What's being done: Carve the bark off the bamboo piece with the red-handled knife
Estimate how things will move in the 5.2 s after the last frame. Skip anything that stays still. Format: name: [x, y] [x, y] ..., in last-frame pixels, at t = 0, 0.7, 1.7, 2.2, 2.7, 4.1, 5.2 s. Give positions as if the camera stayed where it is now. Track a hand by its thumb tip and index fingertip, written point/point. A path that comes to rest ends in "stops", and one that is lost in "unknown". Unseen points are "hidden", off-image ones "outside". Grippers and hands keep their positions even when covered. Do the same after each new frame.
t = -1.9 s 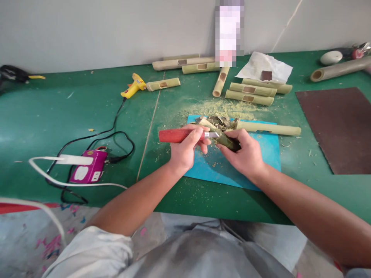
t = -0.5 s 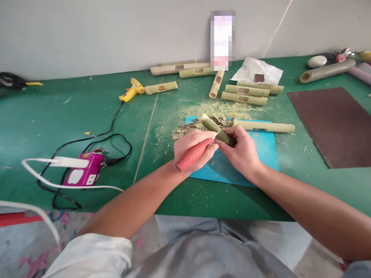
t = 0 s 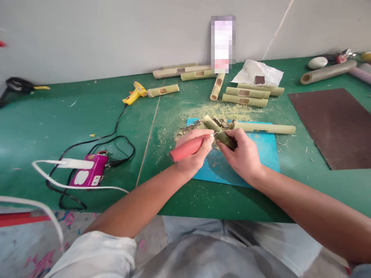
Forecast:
red-handled carving knife: [193, 146] [188, 135] [187, 151] [192, 145] [201, 136] [205, 121] [206, 126]
dark green bamboo piece with bark: [220, 133] [218, 135] [215, 141] [216, 141] [213, 143] [213, 145] [211, 146]
left hand: [213, 137]/[214, 134] [200, 125]/[205, 130] [209, 142]/[207, 140] [212, 139]/[210, 139] [218, 132]/[212, 139] [219, 121]/[210, 135] [222, 121]/[212, 136]
right hand: [219, 143]/[224, 137] [218, 145]/[224, 140] [215, 149]/[218, 145] [216, 148]/[217, 146] [216, 149]/[217, 148] [214, 153]/[218, 153] [212, 152]/[216, 152]

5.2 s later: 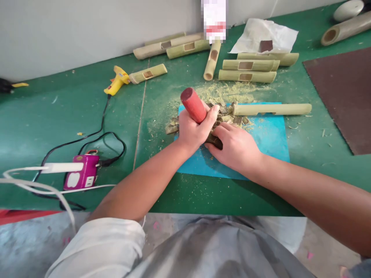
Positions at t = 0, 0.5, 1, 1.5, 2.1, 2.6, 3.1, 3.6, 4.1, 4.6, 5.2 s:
red-handled carving knife: [198, 114] [194, 108] [192, 107] [194, 112] [193, 111] [191, 112] [185, 107] [195, 112] [193, 109] [191, 108] [195, 110]
left hand: [218, 106]/[208, 125] [213, 104]/[201, 124] [201, 95]/[204, 119] [209, 107]/[205, 117] [207, 104]/[205, 118] [210, 101]/[200, 118] [199, 93]/[196, 113] [213, 107]/[208, 120] [212, 100]/[202, 120] [212, 97]/[203, 116] [213, 102]/[205, 119]

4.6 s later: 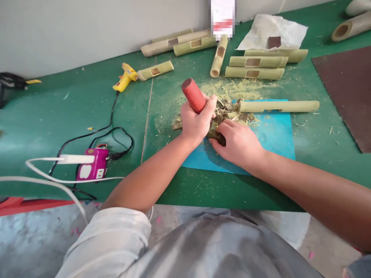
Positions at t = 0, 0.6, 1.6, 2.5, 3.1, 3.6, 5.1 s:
red-handled carving knife: [199, 103] [202, 106] [198, 104] [196, 98] [174, 88] [175, 90] [209, 111]
dark green bamboo piece with bark: [210, 132] [211, 133] [210, 132] [210, 132] [212, 129] [219, 127] [217, 129]
left hand: [220, 93]/[210, 112] [220, 98]/[212, 115] [218, 90]/[210, 112] [215, 99]/[204, 117] [198, 70]/[199, 107] [216, 75]/[200, 109] [230, 106]/[220, 117]
right hand: [213, 139]/[218, 138] [214, 140]/[218, 135] [213, 139]/[218, 137] [212, 139]/[216, 139] [218, 134]/[216, 128] [221, 133]/[215, 121] [220, 133]/[221, 132]

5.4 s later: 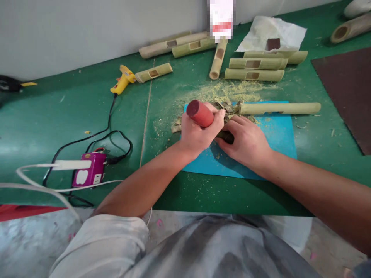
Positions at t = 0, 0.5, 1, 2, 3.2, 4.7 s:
red-handled carving knife: [205, 118] [193, 107] [191, 110] [180, 101] [196, 113] [200, 113]
dark green bamboo piece with bark: [217, 132] [216, 131] [215, 132] [215, 134] [211, 144] [210, 144]
left hand: [225, 111]/[220, 123] [209, 94]/[207, 113] [209, 95]/[206, 113] [209, 111]/[203, 110] [209, 117]/[203, 91] [221, 114]/[206, 129]
right hand: [220, 137]/[223, 137] [219, 138]/[222, 136] [219, 137]/[221, 137] [218, 141]/[219, 136] [210, 148]/[213, 145] [209, 147]/[210, 146]

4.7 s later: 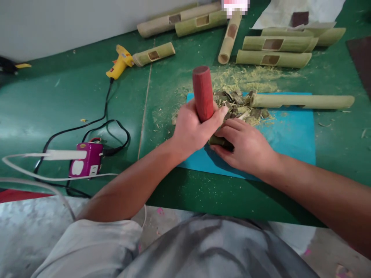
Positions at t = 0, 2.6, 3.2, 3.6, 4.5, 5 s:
red-handled carving knife: [205, 103] [171, 136] [190, 125] [198, 117] [187, 120] [189, 121]
dark green bamboo piece with bark: [214, 140] [218, 131] [217, 132] [214, 131] [215, 132] [218, 128]
left hand: [231, 105]/[211, 123] [207, 127]/[198, 127] [216, 117]/[209, 123] [223, 112]/[212, 118] [207, 115]/[209, 115] [219, 113]/[214, 123]
right hand: [213, 144]/[214, 142] [218, 136]/[221, 134] [217, 138]/[221, 135] [216, 137]/[220, 136] [216, 136]/[219, 133] [221, 134]/[221, 132]

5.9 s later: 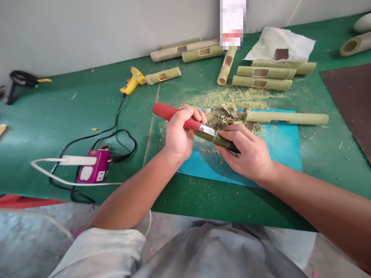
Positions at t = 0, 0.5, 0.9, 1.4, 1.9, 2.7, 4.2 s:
red-handled carving knife: [184, 120] [195, 137] [197, 127] [197, 129] [191, 122] [193, 126] [220, 162]
dark green bamboo piece with bark: [216, 138] [212, 144] [212, 145] [212, 145] [212, 146] [225, 134] [223, 129]
left hand: [192, 105]/[194, 124] [215, 132]/[210, 140] [214, 126]/[210, 138] [213, 128]/[211, 138] [207, 119]/[207, 128] [187, 111]/[186, 121] [236, 163]/[231, 163]
right hand: [218, 144]/[217, 137] [215, 149]/[215, 147] [215, 150]/[216, 150] [215, 150]/[216, 149] [215, 150]/[218, 145] [226, 140]/[230, 136] [228, 135]/[230, 134]

